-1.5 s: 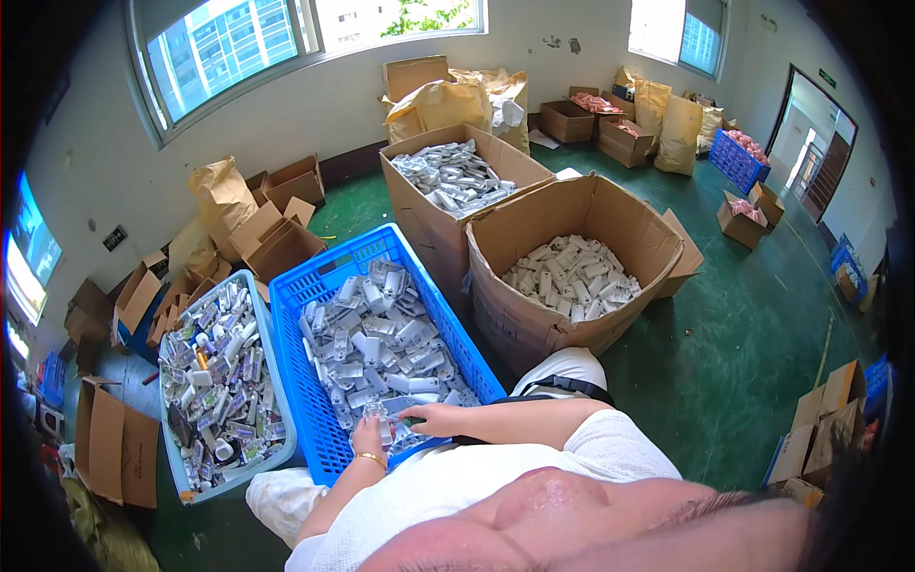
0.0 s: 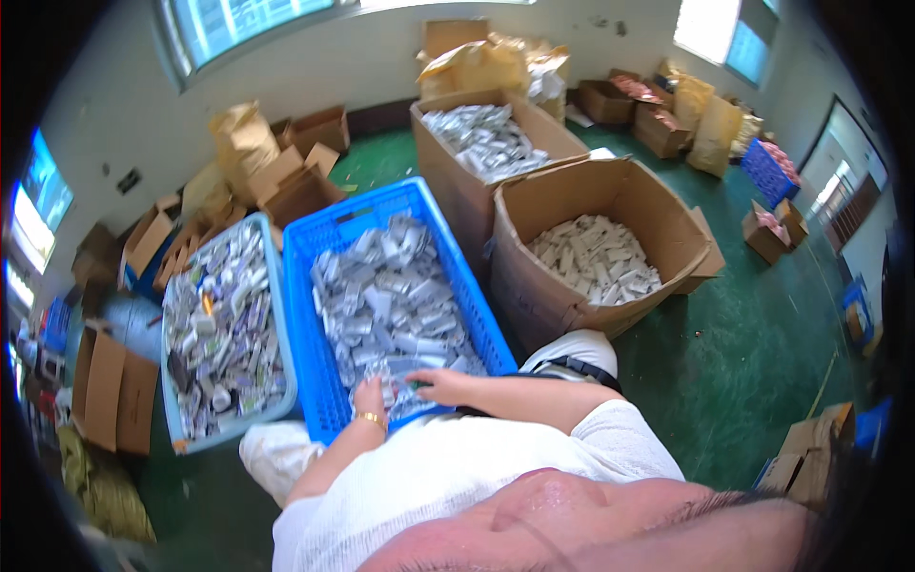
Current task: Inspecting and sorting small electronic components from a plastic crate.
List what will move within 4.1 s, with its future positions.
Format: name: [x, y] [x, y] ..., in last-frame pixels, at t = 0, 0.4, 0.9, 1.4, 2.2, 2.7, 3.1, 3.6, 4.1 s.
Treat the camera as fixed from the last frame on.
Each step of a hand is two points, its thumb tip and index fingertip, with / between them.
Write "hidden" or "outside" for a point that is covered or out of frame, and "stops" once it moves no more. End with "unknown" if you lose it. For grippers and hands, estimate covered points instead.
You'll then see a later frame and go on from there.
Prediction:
white plastic component housing: [382, 376] [385, 370] [391, 371] [387, 374] [387, 373] [387, 373] [387, 374] [384, 371] [435, 301]
left hand: [377, 375]/[380, 374] [392, 377]/[390, 368] [394, 380]/[393, 372] [395, 381]/[395, 375] [394, 381]/[391, 374] [396, 383]/[392, 376] [395, 383]/[391, 376] [395, 381]/[389, 373] [426, 310]/[427, 301]

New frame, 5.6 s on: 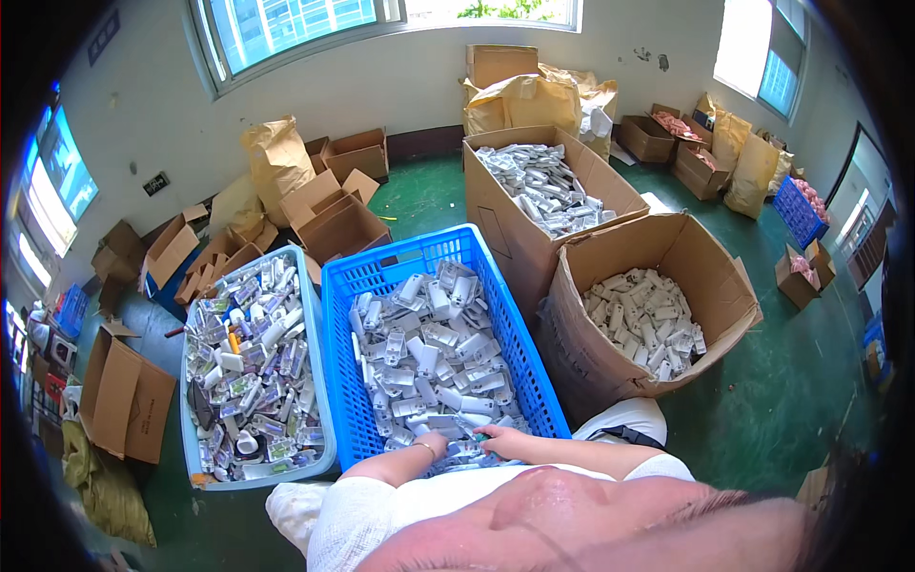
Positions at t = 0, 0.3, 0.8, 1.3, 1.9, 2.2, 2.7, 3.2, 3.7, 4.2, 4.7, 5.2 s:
green-handled screwdriver: [482, 436] [482, 429] [469, 430] [482, 411] [462, 419] [458, 441] [455, 445] [452, 447] stops
white plastic component housing: hidden [427, 404] [428, 430] [451, 433] [440, 426] [422, 426] [418, 424] [418, 425] [411, 423] [419, 425] stops
left hand: [443, 452]/[442, 449] [430, 413]/[427, 406] [432, 431]/[430, 417] [450, 442]/[442, 427] [439, 432]/[441, 421] [422, 433]/[418, 423] [416, 432]/[410, 420] [420, 434]/[415, 422] stops
right hand: [479, 446]/[470, 431] [475, 440]/[474, 423] [457, 449]/[460, 413] [468, 423]/[474, 395] [459, 430]/[456, 400] [458, 450]/[448, 427] [459, 450]/[444, 435] [454, 449]/[442, 434] stops

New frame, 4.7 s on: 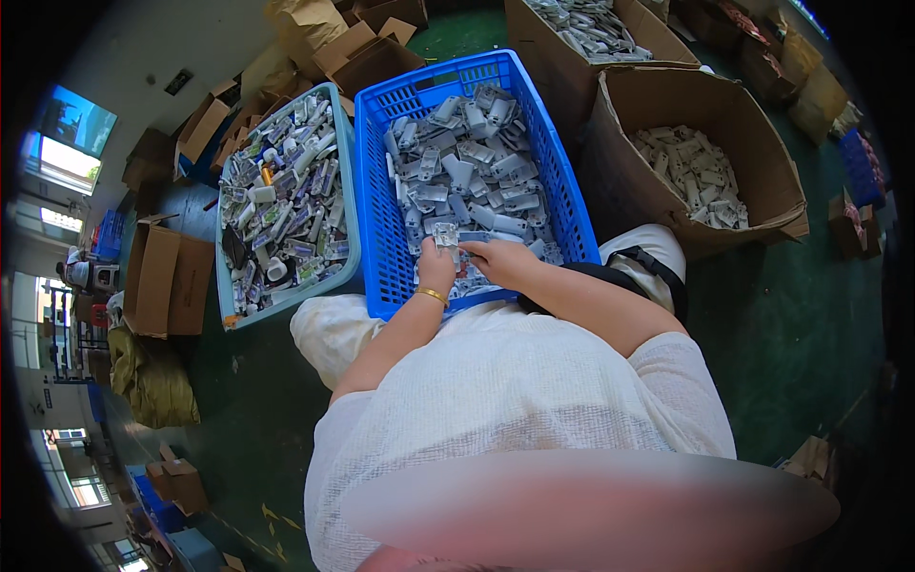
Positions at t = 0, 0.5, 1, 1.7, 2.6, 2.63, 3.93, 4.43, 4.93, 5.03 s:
green-handled screwdriver: [475, 256] [474, 255] [490, 242] hidden [494, 245] [493, 244] [478, 249] stops
white plastic component housing: hidden hidden hidden [462, 174] [462, 233] [462, 233] [449, 237] stops
left hand: [447, 249]/[444, 240] [450, 246]/[447, 238] [449, 247]/[443, 239] [477, 195]/[472, 186] [461, 229]/[456, 228] [459, 230]/[456, 228] [455, 248]/[452, 238] [447, 252]/[440, 241] stops
right hand: [475, 261]/[464, 247] [477, 259]/[466, 244] [488, 249]/[482, 234] [498, 276]/[482, 260] [495, 256]/[486, 236] [494, 255]/[483, 235] [483, 254]/[469, 240] [479, 261]/[464, 251] [479, 260]/[467, 245] [481, 258]/[468, 244]

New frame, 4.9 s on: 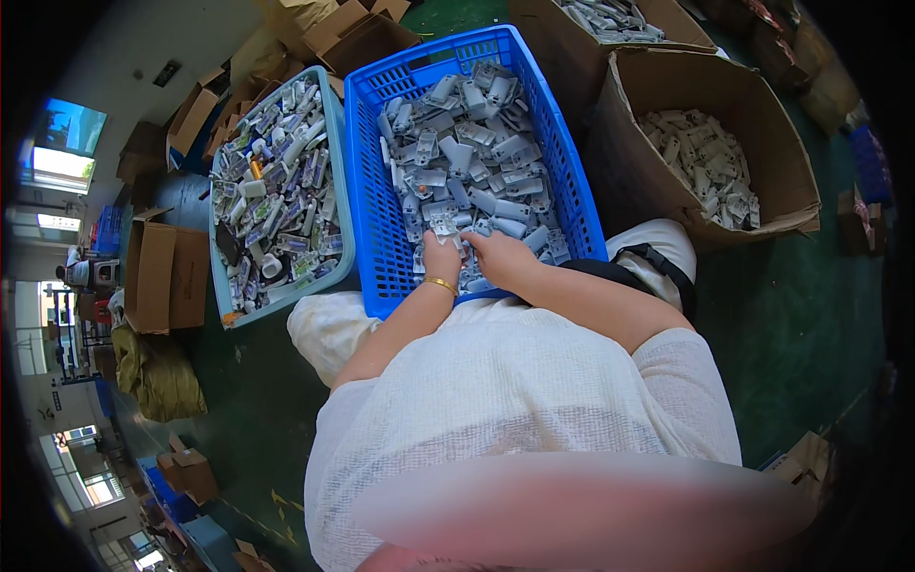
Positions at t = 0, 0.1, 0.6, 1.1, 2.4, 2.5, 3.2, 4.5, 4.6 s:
white plastic component housing: [445, 230] [446, 230] [571, 131] hidden hidden hidden hidden hidden hidden
left hand: [449, 238]/[442, 229] [450, 238]/[444, 229] [547, 149]/[547, 125] [454, 232]/[458, 219] [448, 226]/[452, 221] [448, 229]/[452, 225] [449, 236]/[454, 230] stops
right hand: [481, 254]/[468, 237] [483, 252]/[469, 236] [505, 268]/[488, 256] [506, 274]/[493, 266] [483, 248]/[466, 231] stops

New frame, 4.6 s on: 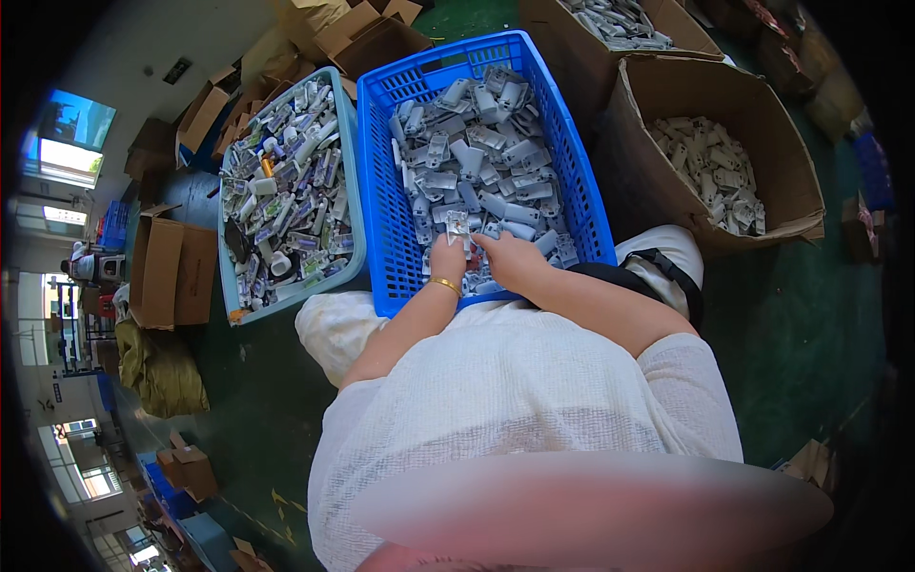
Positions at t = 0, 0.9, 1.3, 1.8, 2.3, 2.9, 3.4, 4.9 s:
green-handled screwdriver: [485, 250] [498, 257] [504, 260] [507, 268] [503, 261] [491, 243] [488, 251] [486, 252]
white plastic component housing: [457, 229] [680, 101] hidden hidden hidden hidden hidden hidden
left hand: [462, 239]/[464, 236] [565, 109]/[559, 94] [446, 268]/[447, 254] [451, 302]/[451, 282] [450, 278]/[450, 272] [455, 239]/[446, 230] stops
right hand: [494, 258]/[478, 238] [512, 266]/[498, 252] [509, 266]/[499, 254] [508, 278]/[500, 265] [505, 272]/[495, 257] [492, 252]/[478, 230] [490, 260]/[475, 241] [492, 258]/[477, 242]

